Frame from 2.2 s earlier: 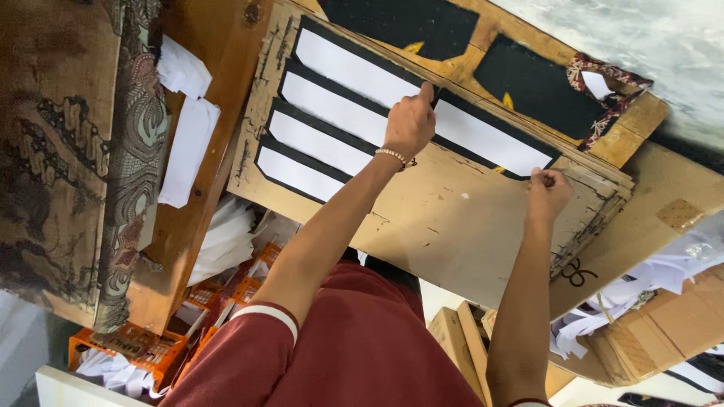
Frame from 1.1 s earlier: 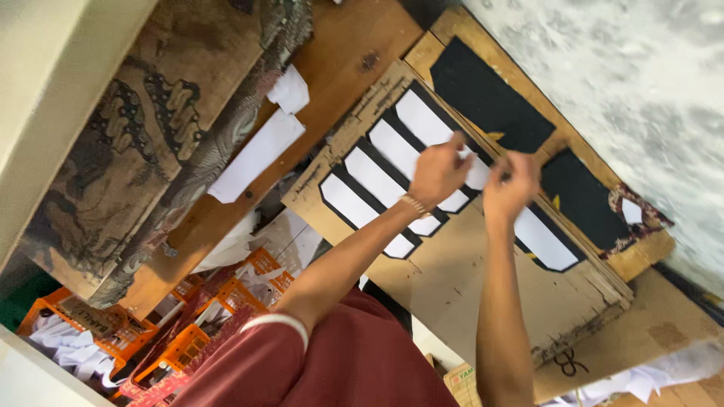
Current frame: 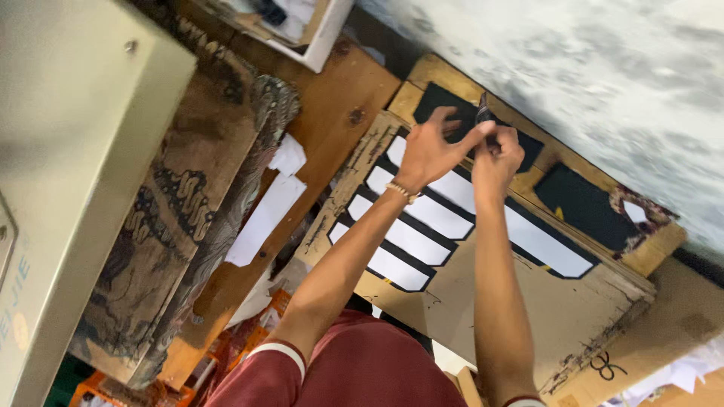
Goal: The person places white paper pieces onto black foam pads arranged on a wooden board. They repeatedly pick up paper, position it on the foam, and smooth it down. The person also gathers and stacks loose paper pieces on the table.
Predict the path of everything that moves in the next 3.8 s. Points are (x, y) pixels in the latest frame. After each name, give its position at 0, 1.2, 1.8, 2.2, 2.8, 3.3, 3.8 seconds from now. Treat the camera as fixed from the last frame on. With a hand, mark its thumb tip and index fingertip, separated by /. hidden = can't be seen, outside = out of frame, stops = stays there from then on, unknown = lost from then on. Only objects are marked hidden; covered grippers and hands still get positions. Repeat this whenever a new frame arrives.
black pad with yellow mark: (481, 122) (503, 263) (514, 262) (514, 260) (504, 251) stops
left hand: (485, 131)/(452, 109) (466, 236)/(459, 219) (466, 227)/(463, 213) (465, 223)/(460, 211) (315, 199)/(298, 184) (283, 206)/(258, 178) (276, 226)/(258, 210)
right hand: (477, 133)/(480, 132) (527, 283)/(530, 279) (536, 277)/(543, 281) (539, 275)/(543, 278) (546, 299)/(550, 302) (502, 257)/(507, 258) (418, 237)/(421, 233)

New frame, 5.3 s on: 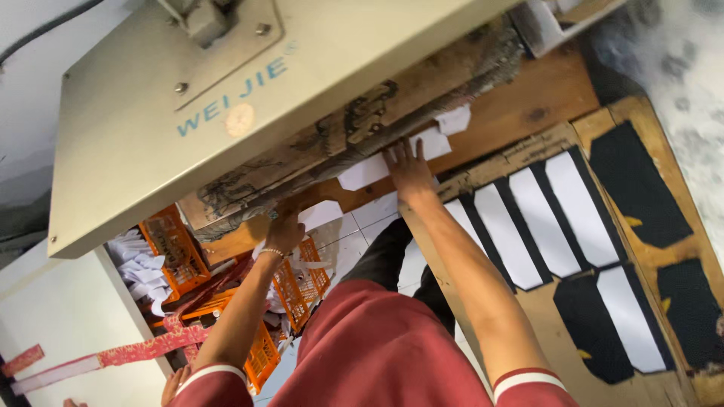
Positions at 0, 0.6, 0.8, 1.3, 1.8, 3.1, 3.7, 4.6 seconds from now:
stack of white paper strips: (394, 159) (400, 169) (429, 174) (422, 221) (416, 247) (435, 254) (436, 257) (476, 251)
white paper strip: (311, 217) (319, 202) (347, 191) (357, 183) stops
left hand: (303, 224)/(300, 209) (318, 203)/(312, 184) (346, 193)/(343, 178) (404, 203)/(399, 177) (414, 213)/(420, 196) (453, 243)/(436, 201) (428, 238)/(438, 218) (409, 190)/(434, 211)
right hand: (396, 170)/(381, 138) (410, 176)/(394, 146) (434, 187)/(424, 155) (410, 233)/(415, 217) (426, 249)/(404, 246) (461, 243)/(416, 257) (461, 248)/(415, 258) (469, 252)/(450, 246)

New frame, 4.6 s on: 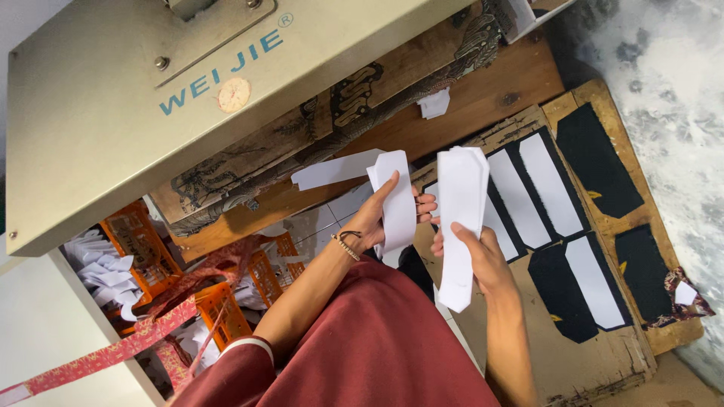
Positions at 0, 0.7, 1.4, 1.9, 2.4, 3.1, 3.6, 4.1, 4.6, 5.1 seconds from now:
stack of white paper strips: (458, 224) (382, 202) (357, 163) (331, 163) (347, 150) (355, 168) stops
white paper strip: hidden hidden hidden hidden hidden hidden (372, 174) (408, 221) (455, 285) (521, 380)
left hand: (393, 171)/(417, 191) (400, 184)/(394, 188) (334, 173)/(333, 172) (308, 169)/(288, 179) (328, 166)/(292, 169) (364, 174)/(352, 139) (351, 178)/(347, 171) (394, 220)/(406, 215) (441, 282)/(457, 282) (516, 379)/(535, 369)
right hand: (453, 225)/(434, 222) (383, 246)/(402, 198) (383, 176)/(358, 146) (336, 179)/(333, 141) (349, 168)/(340, 126) (426, 196)/(435, 170) (462, 240)/(477, 227) (407, 233)/(420, 210) (486, 273)/(482, 261) (552, 374)/(594, 384)

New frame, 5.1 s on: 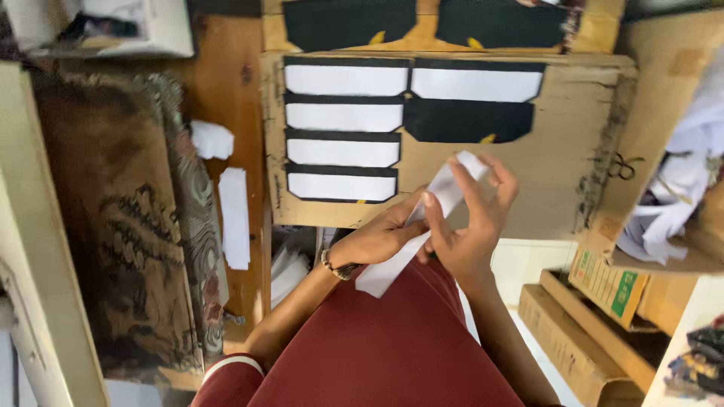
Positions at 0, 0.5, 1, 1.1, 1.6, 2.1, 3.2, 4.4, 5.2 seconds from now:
white paper strip: (421, 224) (513, 282) (567, 283) (566, 283) (558, 278) (532, 228) (462, 117) (462, 115) (461, 109)
left hand: (430, 224)/(448, 194) (522, 259)/(504, 287) (583, 269)/(570, 285) (589, 271)/(583, 279) (575, 261)/(571, 248) (541, 260)/(526, 207) (406, 120)/(396, 116) (399, 123)/(396, 116) (399, 117)/(392, 106)
right hand: (422, 196)/(448, 165) (599, 225)/(603, 226) (595, 261)/(620, 246) (603, 262)/(622, 250) outside (581, 213)/(595, 198) (512, 120)/(525, 107) (518, 124)/(529, 107) (518, 116)/(531, 100)

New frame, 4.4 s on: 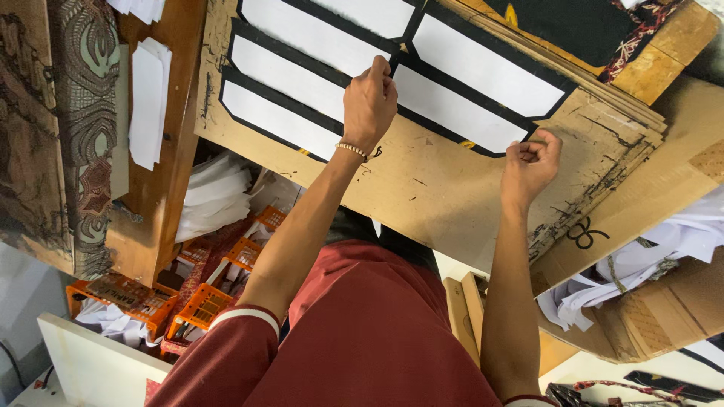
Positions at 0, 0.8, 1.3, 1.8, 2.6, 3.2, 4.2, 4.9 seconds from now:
black pad with yellow mark: outside outside outside outside outside outside (465, 25) (437, 157)
left hand: (387, 83)/(385, 73) (389, 76)/(385, 59) (397, 70)/(391, 56) (292, 100)/(282, 97) outside outside (480, 73)/(475, 71) (378, 124)/(372, 115)
right hand: (513, 144)/(533, 131) (518, 136)/(540, 124) (545, 128)/(571, 116) outside outside outside (463, 110)/(543, 12) (477, 187)/(479, 185)

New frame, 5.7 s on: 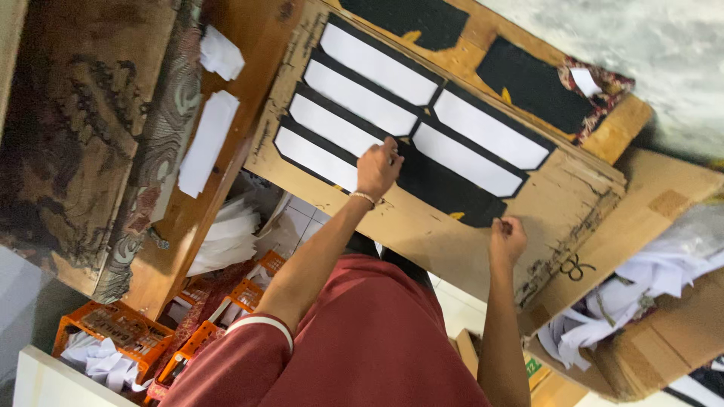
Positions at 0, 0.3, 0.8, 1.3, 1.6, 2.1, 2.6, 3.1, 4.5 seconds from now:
white paper strip: hidden hidden hidden hidden (217, 138) (307, 184) (409, 230) (441, 202) (444, 193)
left hand: (401, 157)/(395, 147) (374, 104)/(362, 96) (258, 77)/(237, 65) (235, 148)/(201, 121) (225, 153)/(210, 143) (290, 208)/(301, 201) (364, 218)/(360, 213) (392, 173)/(387, 164) (397, 163)/(394, 155)
right hand: (495, 216)/(502, 215) (498, 218)/(510, 214) (443, 177)/(449, 174) (420, 146)/(423, 141) (410, 151)/(412, 148) (319, 185)/(334, 145) (458, 243)/(456, 245) (477, 230)/(478, 233) (485, 225)/(485, 230)

